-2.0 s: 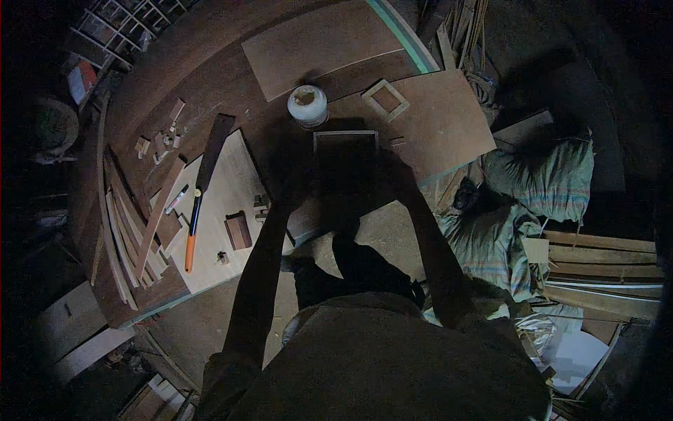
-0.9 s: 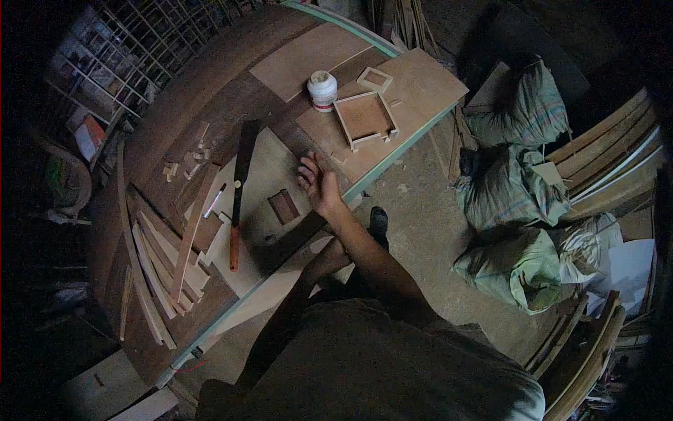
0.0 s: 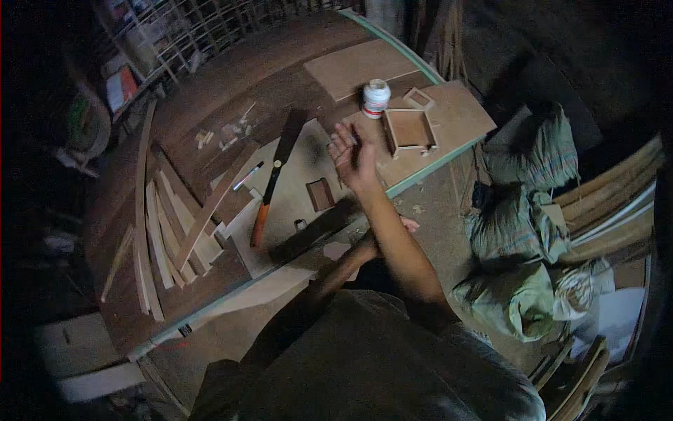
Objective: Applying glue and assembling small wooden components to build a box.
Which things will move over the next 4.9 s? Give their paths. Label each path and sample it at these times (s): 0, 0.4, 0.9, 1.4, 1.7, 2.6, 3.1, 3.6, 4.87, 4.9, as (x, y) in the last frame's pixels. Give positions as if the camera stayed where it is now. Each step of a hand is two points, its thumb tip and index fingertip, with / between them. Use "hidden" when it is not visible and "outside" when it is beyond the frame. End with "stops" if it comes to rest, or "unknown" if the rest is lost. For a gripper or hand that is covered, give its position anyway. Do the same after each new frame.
notched pale wooden block assembly: (343, 181) (343, 181) (346, 174) (423, 165) (421, 162) (422, 160) (423, 159) (421, 160) (414, 157) (414, 156)
left hand: (406, 240)/(413, 230) (323, 230)/(325, 223) (313, 256)/(317, 249) (353, 233)/(357, 233) (360, 232)/(364, 233) (364, 229)/(366, 228) (397, 136)/(390, 134) (387, 135)/(376, 133) (389, 157)/(388, 152) (394, 159)/(392, 153)
right hand: (357, 126)/(343, 122) (376, 166)/(372, 164) (341, 183)/(361, 175) (414, 176)/(428, 174) (413, 171)/(427, 168) (413, 169)/(427, 163) (415, 168)/(428, 163) (412, 168)/(425, 164) (405, 163)/(418, 163) (404, 163)/(418, 162)

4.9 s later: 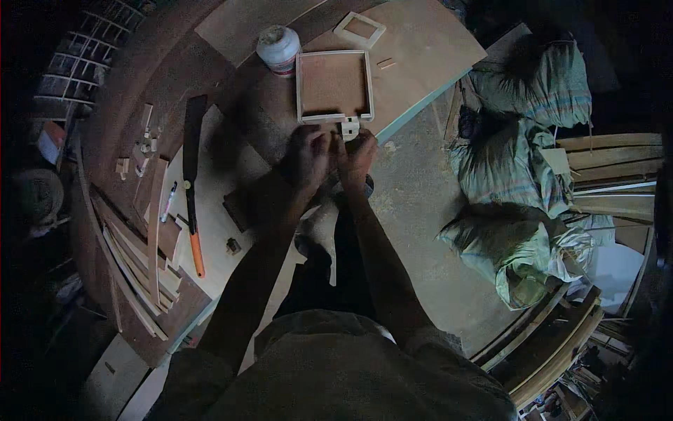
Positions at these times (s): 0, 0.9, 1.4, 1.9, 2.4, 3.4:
left hand: (322, 136)/(319, 127) (349, 139)/(340, 127) (346, 135)/(340, 122) (343, 131)/(341, 124) stops
right hand: (340, 138)/(361, 130) (342, 156)/(361, 134) (351, 148)/(361, 129) (356, 143)/(361, 127) stops

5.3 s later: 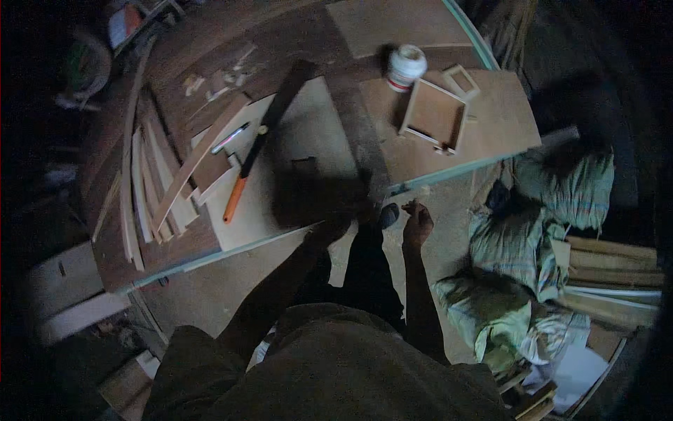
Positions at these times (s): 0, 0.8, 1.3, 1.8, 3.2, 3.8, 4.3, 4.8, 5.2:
shallow wooden box with legs: (434, 116) (434, 116) (434, 116) (434, 116) (434, 116) (432, 115) (437, 119) (442, 125) (419, 138)
notched pale wooden block assembly: hidden hidden hidden (378, 164) (355, 151) (393, 94) (398, 101) (378, 104) (358, 111)
left hand: (350, 206)/(360, 200) (306, 237)/(314, 228) (343, 202)/(346, 197) (347, 204)/(348, 199) (360, 168)/(365, 164) (406, 102)/(394, 98) (415, 111)/(399, 95) (387, 111)/(390, 115) (363, 133)/(364, 117)
right hand: (415, 202)/(410, 201) (349, 194)/(347, 193) (389, 239)/(381, 222) (406, 287)/(385, 275) (466, 144)/(465, 140) (457, 125)/(442, 124) (458, 142)/(450, 135) (468, 157)/(471, 135) (463, 162)/(468, 139)

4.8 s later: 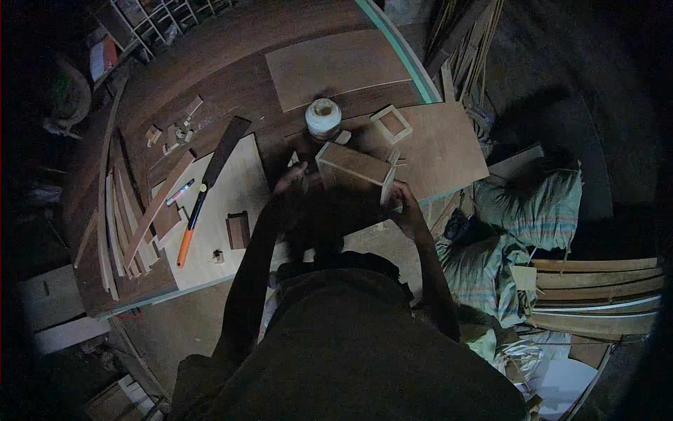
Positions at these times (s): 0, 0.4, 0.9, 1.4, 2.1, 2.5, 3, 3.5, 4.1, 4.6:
shallow wooden box with legs: (354, 179) (340, 190) (340, 194) (334, 197) (334, 197) (334, 194) (324, 180) (328, 186) stops
notched pale wooden block assembly: (296, 162) (291, 163) (291, 169) (297, 165) (305, 161) (305, 157) (272, 160) (255, 233) (249, 184) (174, 168)
wooden glue applicator stick: hidden hidden hidden hidden hidden hidden hidden hidden (342, 95) (300, 49)
left hand: (303, 168)/(309, 171) (296, 184)/(297, 168) (294, 192)/(295, 173) (294, 187)/(295, 174) (294, 176)/(296, 166) (291, 172)/(293, 162) (275, 172)/(277, 164) (259, 238)/(263, 229) (249, 189)/(253, 180) (174, 181)/(170, 162)
right hand: (385, 207)/(389, 184) (380, 213)/(380, 191) (371, 221)/(371, 206) (362, 224)/(364, 208) (363, 215)/(361, 208) (356, 221)/(358, 206) (343, 190)/(346, 171) (318, 121)/(321, 114) (353, 99)/(353, 95) (391, 85)/(376, 87)

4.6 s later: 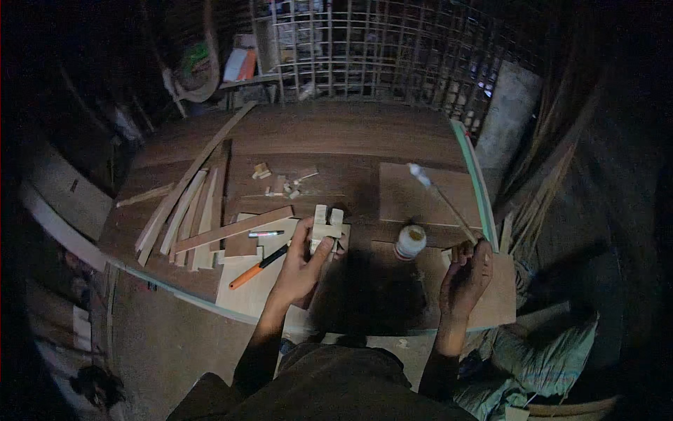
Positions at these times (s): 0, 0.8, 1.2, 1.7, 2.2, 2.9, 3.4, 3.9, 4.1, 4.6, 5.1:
notched pale wooden block assembly: (328, 229) (200, 254) (189, 256) (195, 275) (187, 278) (197, 278) (202, 287) (209, 289) (215, 283) (335, 288) (393, 301)
wooden glue applicator stick: (446, 205) (273, 250) (252, 254) (274, 260) (274, 272) (288, 258) (290, 263) (286, 280) (364, 230) (420, 233) (435, 235)
left hand: (326, 238)/(324, 223) (207, 266)/(195, 241) (191, 268)/(189, 245) (198, 288)/(198, 263) (191, 291)/(193, 266) (196, 290)/(200, 265) (203, 304)/(205, 274) (213, 307)/(209, 276) (218, 298)/(220, 274) (339, 295)/(335, 280) (400, 312)/(382, 292)
right hand: (485, 247)/(476, 245) (325, 263)/(322, 253) (293, 288)/(290, 279) (303, 278)/(297, 265) (307, 293)/(302, 280) (310, 290)/(314, 278) (309, 280)/(308, 269) (310, 286)/(308, 275) (382, 275)/(385, 265) (426, 239)/(426, 226) (446, 300)/(413, 266)

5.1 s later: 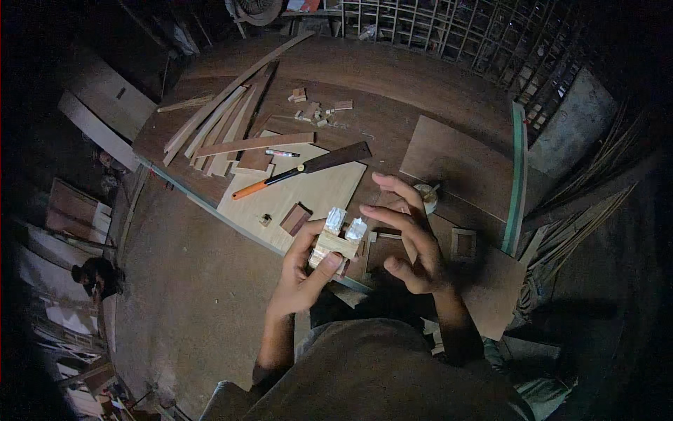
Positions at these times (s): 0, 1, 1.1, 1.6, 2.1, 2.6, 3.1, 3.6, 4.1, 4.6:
notched pale wooden block assembly: (338, 241) (321, 273) (326, 274) (332, 274) (345, 282) (356, 287) (360, 289) (362, 293) (365, 295) (358, 275)
left hand: (336, 254)/(332, 227) (321, 288)/(332, 256) (322, 289)/(336, 258) (327, 288)/(343, 254) (343, 293)/(359, 260) (353, 304)/(367, 268) (356, 304)/(370, 265) (355, 306)/(375, 276) (359, 307)/(379, 276) (369, 296)/(358, 254)
right hand: (387, 262)/(369, 206) (428, 309)/(358, 272) (421, 293)/(356, 258) (451, 296)/(371, 284) (452, 298)/(369, 252) (494, 267)/(375, 245) (487, 264)/(372, 259) (509, 270)/(397, 259) (491, 289)/(391, 269) (417, 348)/(386, 265)

